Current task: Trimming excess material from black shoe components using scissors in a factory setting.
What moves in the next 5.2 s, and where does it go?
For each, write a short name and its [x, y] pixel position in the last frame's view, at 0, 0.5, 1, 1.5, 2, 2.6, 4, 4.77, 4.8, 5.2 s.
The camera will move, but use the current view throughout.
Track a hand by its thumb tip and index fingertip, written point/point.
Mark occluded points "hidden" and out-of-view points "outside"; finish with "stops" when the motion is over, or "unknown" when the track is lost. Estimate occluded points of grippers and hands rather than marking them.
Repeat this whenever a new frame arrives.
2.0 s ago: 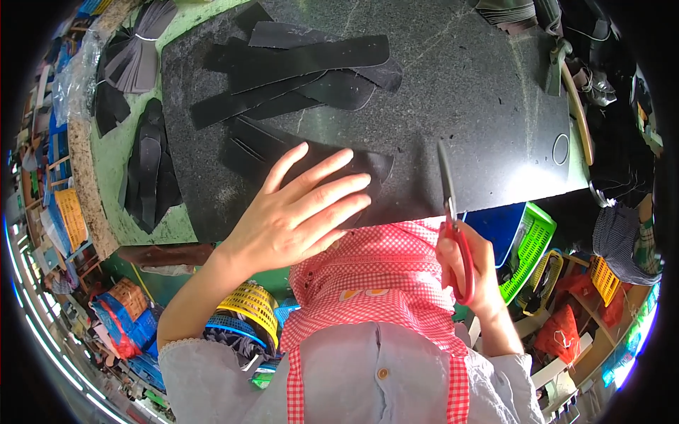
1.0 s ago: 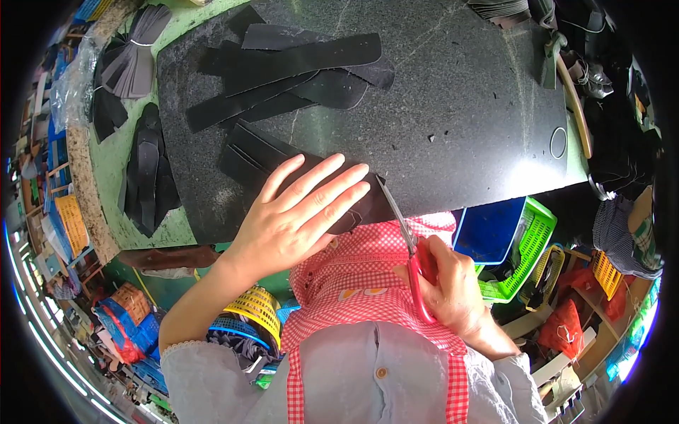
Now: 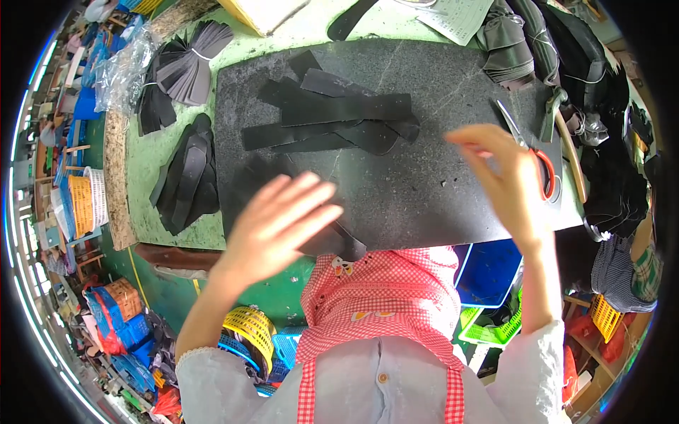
red-handled scissors: [529, 155] [529, 155] [529, 155] [529, 155] [529, 155] [529, 155] [426, 295] [411, 286] [411, 287] [432, 270]
small stack of black shoe strips: [297, 217] [176, 206] [186, 192] stops
bunch of black shoe strips: [334, 112] [333, 107] [347, 105] [326, 116] [339, 150] [348, 170] [329, 209] stops
left hand: [310, 245]/[331, 205] [180, 216]/[176, 188] [340, 171]/[332, 112] [284, 142]/[261, 75] [315, 162]/[301, 147] [323, 192]/[312, 134] [347, 250]/[363, 234] [342, 246]/[364, 237] stops
right hand: [476, 150]/[469, 135] [368, 94]/[381, 78] [384, 70]/[394, 65] [361, 123]/[360, 93] [366, 158]/[360, 135] [393, 186]/[379, 151] [407, 316]/[434, 304] [393, 304]/[423, 302] [393, 303]/[422, 301] [407, 293]/[421, 302]

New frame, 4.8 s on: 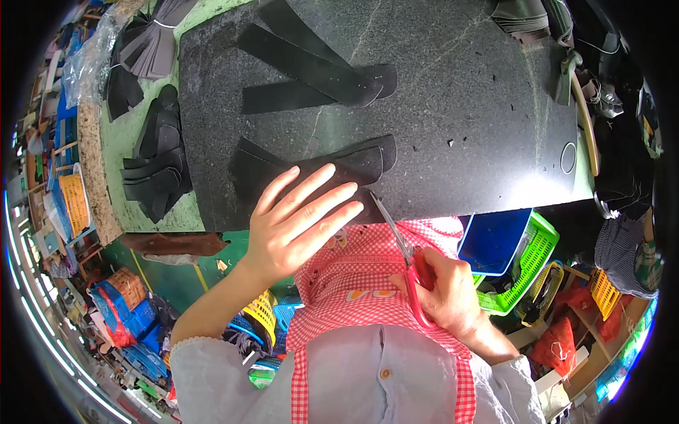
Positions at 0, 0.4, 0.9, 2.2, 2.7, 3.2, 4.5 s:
red-handled scissors: [410, 263] [432, 243] [409, 271] [429, 230] [425, 232] [442, 252] [439, 243]
bunch of black shoe strips: [313, 175] [311, 174] [311, 174] [313, 179] [309, 179] [313, 187] [131, 192]
left hand: [328, 220]/[351, 207] [327, 220]/[351, 207] [329, 220]/[347, 210] [328, 225]/[360, 198] [329, 228]/[361, 201] [331, 234]/[354, 215] [124, 203]/[114, 175]
right hand: [390, 281]/[423, 275] [405, 268]/[421, 277] [389, 292]/[410, 289] [412, 258]/[444, 244] [409, 256]/[444, 245] [423, 276]/[440, 270] [425, 268]/[446, 260]

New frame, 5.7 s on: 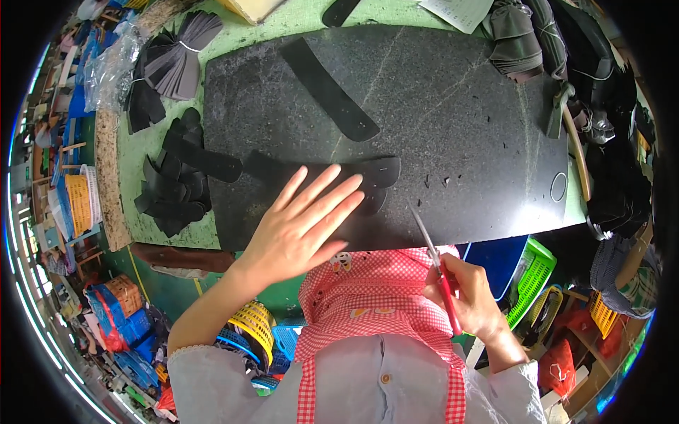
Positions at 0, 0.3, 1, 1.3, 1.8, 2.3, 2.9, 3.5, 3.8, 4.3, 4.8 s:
red-handled scissors: [438, 267] [422, 276] [413, 277] [448, 257] [429, 273] [440, 257] [515, 143] [515, 143] [515, 143] [515, 143] [506, 186]
pair of black shoe strips: [320, 180] [324, 198] [324, 198] [319, 202] [318, 208] [319, 206] [283, 222] [184, 160] hidden hidden hidden
curved black shoe strip: [328, 92] [328, 92] [328, 92] [328, 92] [328, 92] [328, 92] [328, 92] [328, 92] [328, 92] [334, 105] [311, 200]
curved black shoe strip: [342, 10] [342, 10] [342, 10] [342, 10] [342, 10] [342, 10] [342, 10] outside [314, 106] [339, 109] [317, 192]
left hand: [336, 245]/[358, 196] [339, 263]/[360, 214] [339, 262]/[360, 215] [333, 265]/[355, 224] [343, 258]/[377, 226] [344, 251]/[375, 226] [301, 246]/[322, 228] [194, 194]/[205, 148] [288, 150]/[305, 89] [341, 131]/[348, 96] [331, 213]/[350, 183]
right hand: [416, 292]/[438, 281] [404, 294]/[431, 294] [398, 292]/[422, 292] [425, 277]/[429, 287] [414, 291]/[436, 285] [424, 276]/[440, 280] [477, 112]/[483, 109] outside [353, 123]/[346, 102] [530, 188]/[539, 161] [486, 223]/[495, 204]

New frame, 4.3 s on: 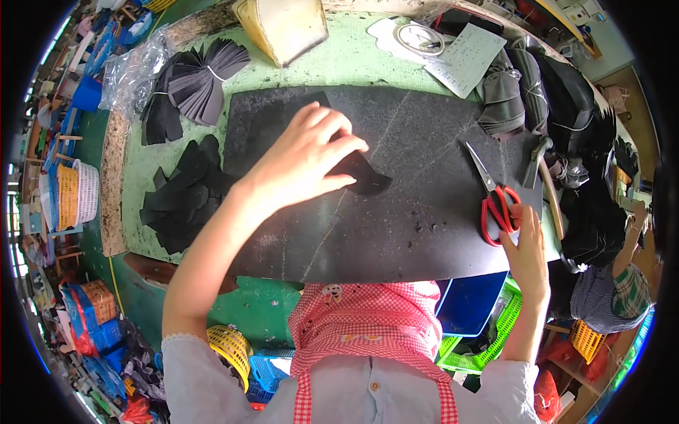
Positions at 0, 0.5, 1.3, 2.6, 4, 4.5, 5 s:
red-handled scissors: [492, 193] [482, 229] [398, 303] [391, 312] [513, 174] [514, 181] [514, 181]
curved black shoe strip: [345, 157] [319, 235] [310, 241] [310, 242] [300, 248] [180, 208] hidden
curved black shoe strip: [350, 161] [326, 230] [317, 220] [318, 218] [302, 252] [172, 205] hidden
left hand: [345, 178]/[355, 149] [333, 249]/[352, 224] [328, 274]/[348, 260] [327, 270]/[347, 260] [311, 253]/[302, 242] [190, 217]/[167, 173] [194, 185]/[188, 150]
right hand: [504, 230]/[513, 207] [464, 260]/[472, 245] [384, 326]/[410, 312] [378, 329]/[390, 330] [514, 190]/[513, 175] [377, 317]/[359, 299] [386, 268]/[371, 248]

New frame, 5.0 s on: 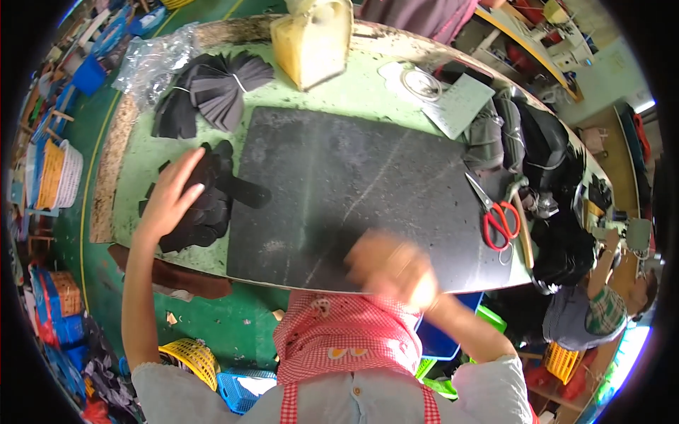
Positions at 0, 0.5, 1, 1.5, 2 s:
single black shoe strip: [244, 191] [244, 191] [246, 124] [273, 284] [250, 323]
large pile of black shoe strips: [196, 199] [197, 207] [198, 220] [204, 230] [203, 235]
left hand: [199, 187]/[199, 151] [199, 216]/[184, 166] [210, 233]/[187, 201] [213, 242]/[203, 195] [216, 250]/[204, 198]
right hand: [379, 281]/[367, 262] [313, 265]/[303, 250] [276, 147]/[279, 136] [300, 294]/[295, 286] [289, 308]/[276, 304]

